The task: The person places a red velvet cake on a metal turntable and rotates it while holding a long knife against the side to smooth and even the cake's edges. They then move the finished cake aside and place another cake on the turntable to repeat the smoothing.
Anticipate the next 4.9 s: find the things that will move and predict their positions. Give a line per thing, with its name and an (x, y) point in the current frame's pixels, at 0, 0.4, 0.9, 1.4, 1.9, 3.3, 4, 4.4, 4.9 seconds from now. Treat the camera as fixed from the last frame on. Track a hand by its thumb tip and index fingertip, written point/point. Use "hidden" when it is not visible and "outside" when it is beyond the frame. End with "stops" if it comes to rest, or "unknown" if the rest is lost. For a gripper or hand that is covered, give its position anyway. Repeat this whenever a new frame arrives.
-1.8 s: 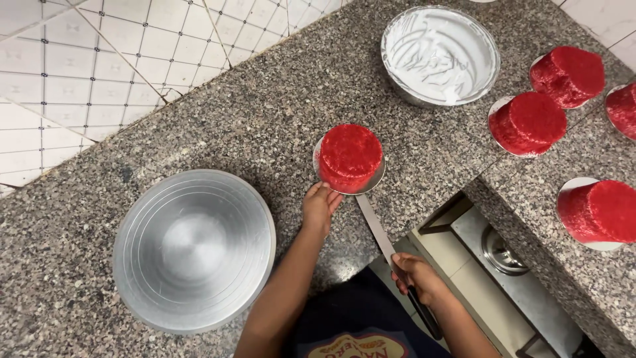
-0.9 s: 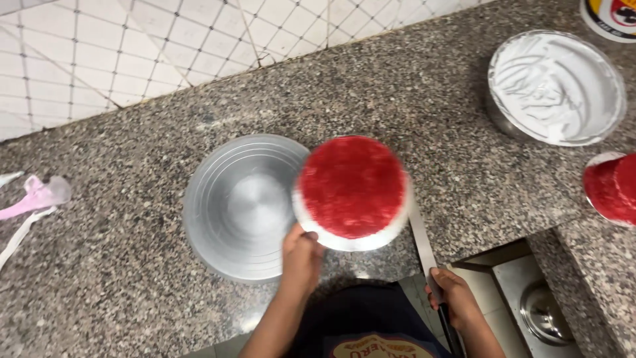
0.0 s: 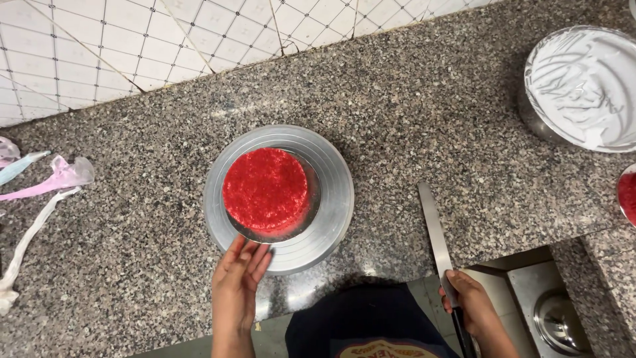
red velvet cake on round board: (266, 192) (271, 194) (283, 190) (323, 178) (324, 183) (336, 181) (337, 179) (336, 178) (332, 179)
round metal cake turntable: (279, 199) (279, 199) (295, 194) (333, 181) (333, 185) (336, 187) (338, 189) stops
long black-handled knife: (443, 264) (446, 262) (456, 242) (423, 230) (395, 225) stops
left hand: (243, 253)/(245, 235) (227, 254)/(232, 240) (241, 236)/(240, 222) (293, 237)/(296, 232) (272, 228)/(279, 226) (295, 249)/(305, 249) (286, 247)/(299, 249) (289, 251)/(301, 252) (290, 252)/(302, 254)
right hand: (449, 273)/(445, 282) (450, 273)/(445, 280) (459, 261)/(436, 243) (426, 272)/(426, 241) (403, 265)/(397, 229) (406, 260)/(399, 224) stops

